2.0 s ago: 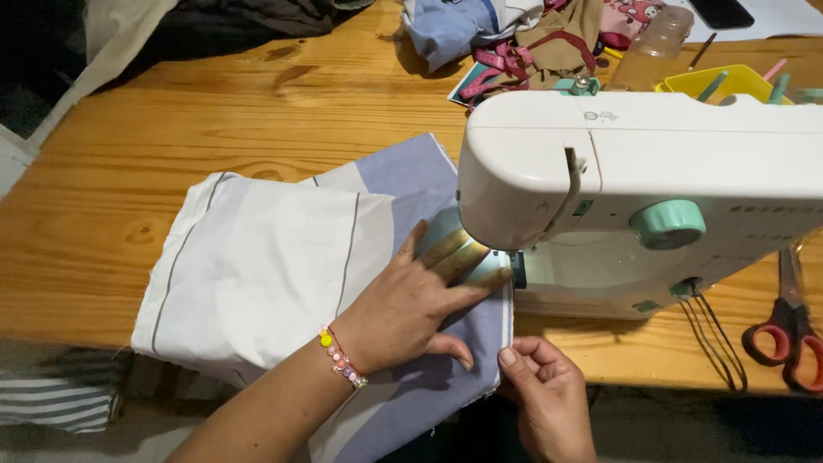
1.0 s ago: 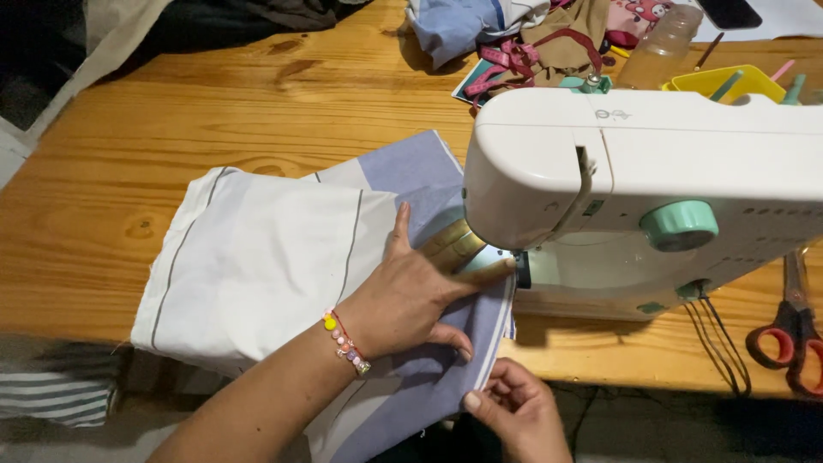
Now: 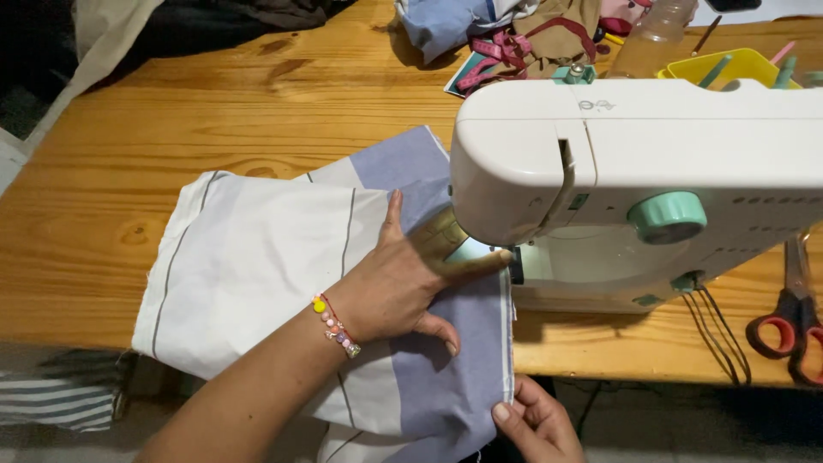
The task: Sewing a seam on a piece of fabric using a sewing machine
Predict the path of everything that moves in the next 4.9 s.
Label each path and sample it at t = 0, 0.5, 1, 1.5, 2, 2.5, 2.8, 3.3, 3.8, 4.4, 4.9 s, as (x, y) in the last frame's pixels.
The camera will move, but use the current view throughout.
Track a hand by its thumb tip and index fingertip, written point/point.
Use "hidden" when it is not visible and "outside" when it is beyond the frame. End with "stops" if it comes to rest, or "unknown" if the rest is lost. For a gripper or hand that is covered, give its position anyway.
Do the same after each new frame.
left hand: (462, 356)/(506, 256) (454, 356)/(508, 259) (449, 345)/(506, 256) (475, 379)/(494, 275) (527, 400)/(481, 347) (494, 349)/(496, 336) (498, 361)/(507, 347) (510, 361)/(507, 352) (501, 355)/(501, 276) (495, 359)/(506, 272) (493, 361)/(510, 265)
right hand: (497, 408)/(483, 390) (497, 408)/(483, 391) (509, 378)/(498, 345) (504, 323)/(506, 307) (522, 306)/(498, 306) (515, 310)/(504, 308) (507, 314)/(498, 310) (526, 312)/(502, 309) (502, 312)/(496, 317) (508, 308)/(500, 321) (510, 303)/(500, 316)

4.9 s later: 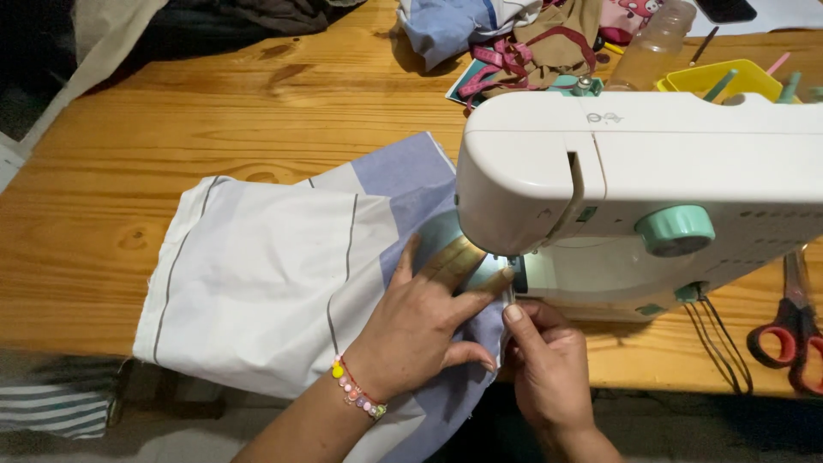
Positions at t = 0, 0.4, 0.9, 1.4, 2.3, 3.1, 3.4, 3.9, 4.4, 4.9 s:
left hand: (495, 368)/(513, 271) (497, 367)/(511, 270) (495, 360)/(508, 266) (484, 367)/(514, 265) (477, 364)/(514, 258) (511, 389)/(494, 280) (515, 387)/(500, 275) (493, 328)/(492, 337) (501, 295)/(485, 293) (523, 292)/(517, 303)
right hand: (512, 309)/(502, 322) (515, 328)/(500, 337) (482, 386)/(488, 389) (474, 401)/(475, 399) (476, 387)/(470, 345) (512, 339)/(508, 322) (538, 333)/(529, 316) (556, 306)/(540, 286) (526, 313)/(515, 278) (523, 312)/(521, 294)

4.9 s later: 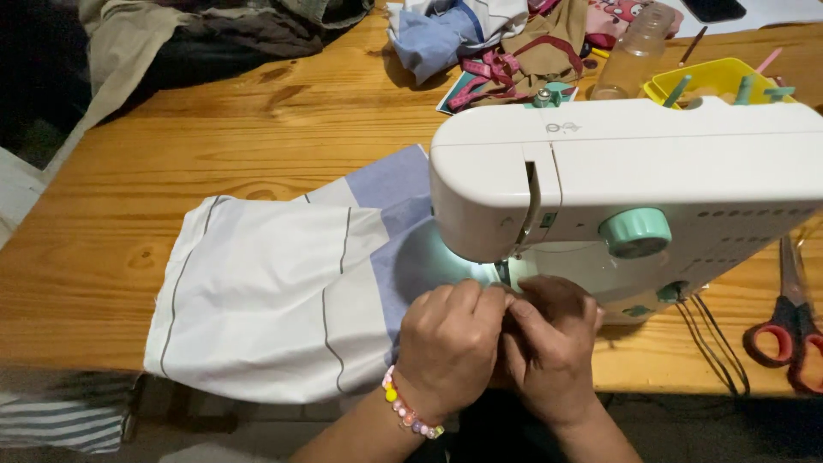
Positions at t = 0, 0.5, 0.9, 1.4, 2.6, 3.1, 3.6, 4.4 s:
left hand: (501, 298)/(497, 309) (500, 309)/(492, 310) (505, 308)/(487, 326) (480, 299)/(477, 308) (491, 311)/(479, 320) (489, 316)/(482, 324) (484, 315)/(482, 315) (510, 348)/(475, 331)
right hand: (508, 317)/(506, 300) (517, 323)/(510, 303) (525, 322)/(517, 287) (514, 327)/(502, 288) (476, 331)/(481, 312) (490, 347)/(485, 333) (532, 329)/(522, 300) (487, 327)/(487, 284)

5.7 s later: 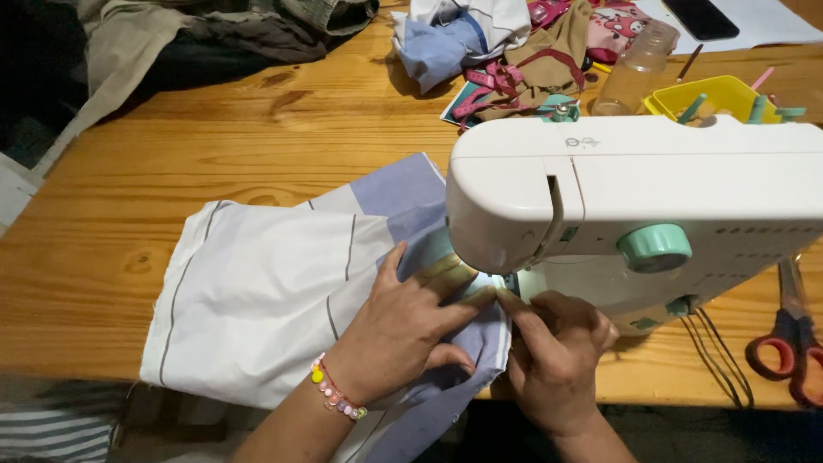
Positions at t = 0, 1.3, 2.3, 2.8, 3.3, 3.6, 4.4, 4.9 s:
left hand: (480, 369)/(489, 298) (461, 370)/(500, 282) (456, 365)/(488, 276) (457, 358)/(490, 273) (457, 352)/(487, 267) (457, 350)/(483, 261) (488, 305)/(481, 316) (500, 318)/(494, 312)
right hand: (510, 324)/(503, 295) (505, 323)/(503, 285) (526, 334)/(503, 303) (528, 348)/(527, 315) (668, 319)/(673, 315) (675, 313)/(694, 309) (686, 306)/(681, 321) (687, 309)/(685, 315)

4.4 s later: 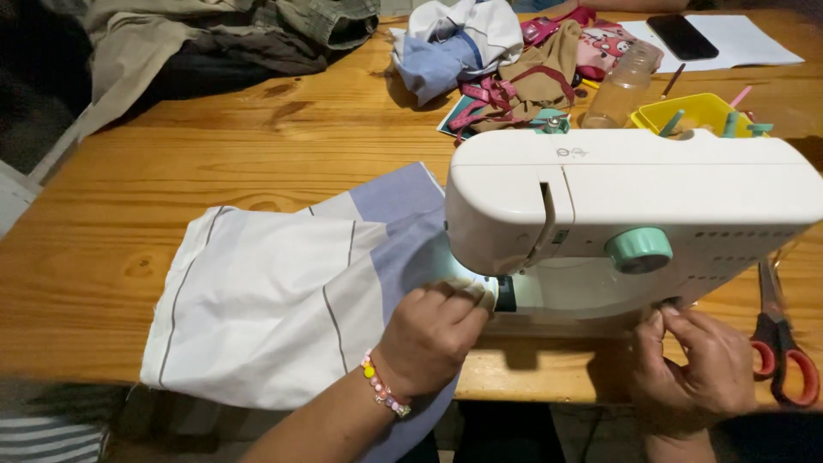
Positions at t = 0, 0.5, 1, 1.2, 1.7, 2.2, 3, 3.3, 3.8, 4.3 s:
white and lavender striped fabric: (331, 297) (334, 298) (333, 299) (328, 300) (331, 303) (333, 300) (330, 302) (331, 302) (329, 307) (288, 311)
left hand: (483, 304)/(477, 316) (495, 317)/(489, 312) (476, 321)/(490, 318) (474, 320)/(486, 318) (509, 339)/(476, 292) (488, 322)/(480, 279) (486, 324)/(468, 297) (488, 323)/(463, 310) (474, 320)/(460, 310) (362, 297)/(383, 288)
right hand: (669, 306)/(665, 321) (671, 310)/(669, 315) (671, 306)/(667, 317) (659, 310)/(663, 314) (585, 333)/(589, 324) (550, 254)/(554, 251) unknown

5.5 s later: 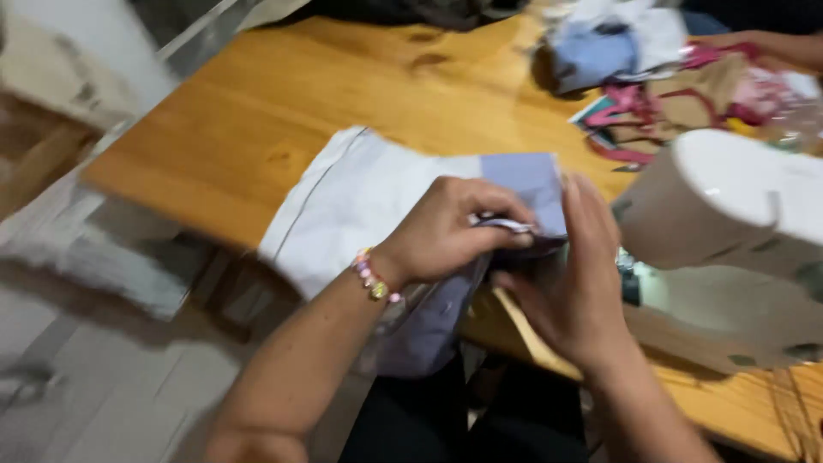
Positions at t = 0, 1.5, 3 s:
white and lavender striped fabric: (405, 238) (355, 231) (573, 397)
left hand: (525, 229)/(531, 222) (249, 268)/(258, 266) (414, 302)/(419, 303)
right hand: (506, 268)/(562, 193) (427, 176)/(417, 174) outside/(822, 358)

